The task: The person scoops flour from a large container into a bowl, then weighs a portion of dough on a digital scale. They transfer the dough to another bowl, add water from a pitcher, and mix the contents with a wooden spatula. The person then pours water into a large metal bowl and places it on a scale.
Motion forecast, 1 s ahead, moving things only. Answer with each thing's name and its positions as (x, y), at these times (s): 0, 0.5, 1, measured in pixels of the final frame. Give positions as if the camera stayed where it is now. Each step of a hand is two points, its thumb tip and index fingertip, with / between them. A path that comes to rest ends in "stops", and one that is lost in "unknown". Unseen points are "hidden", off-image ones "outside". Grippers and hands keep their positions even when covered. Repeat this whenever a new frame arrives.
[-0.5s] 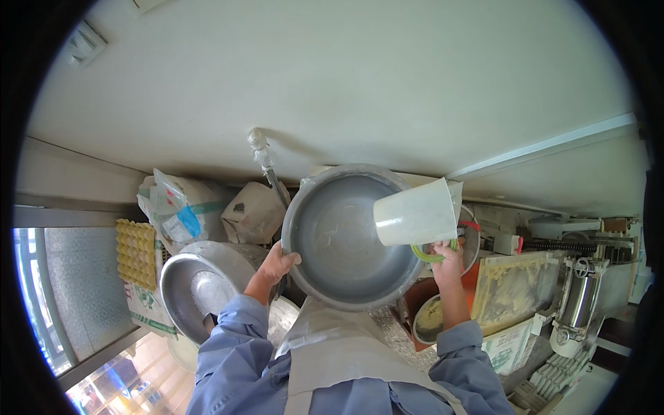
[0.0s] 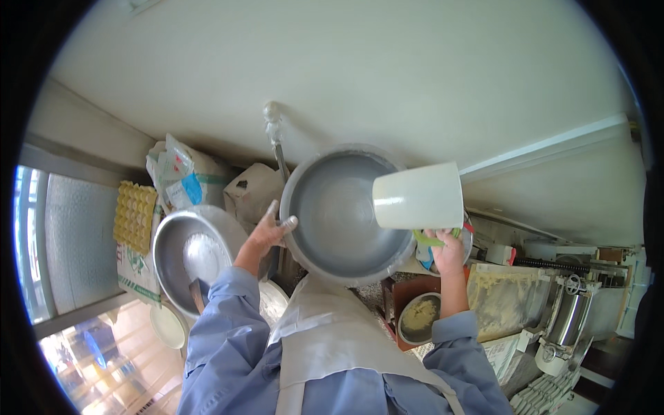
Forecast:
white plastic pitcher with green handle: (419, 198) (436, 220) (406, 292)
left hand: (296, 219)/(279, 204) (296, 323)/(277, 311) (297, 361)/(290, 348)
right hand: (440, 235)/(445, 215) (471, 259)/(481, 233) (436, 327)/(447, 305)

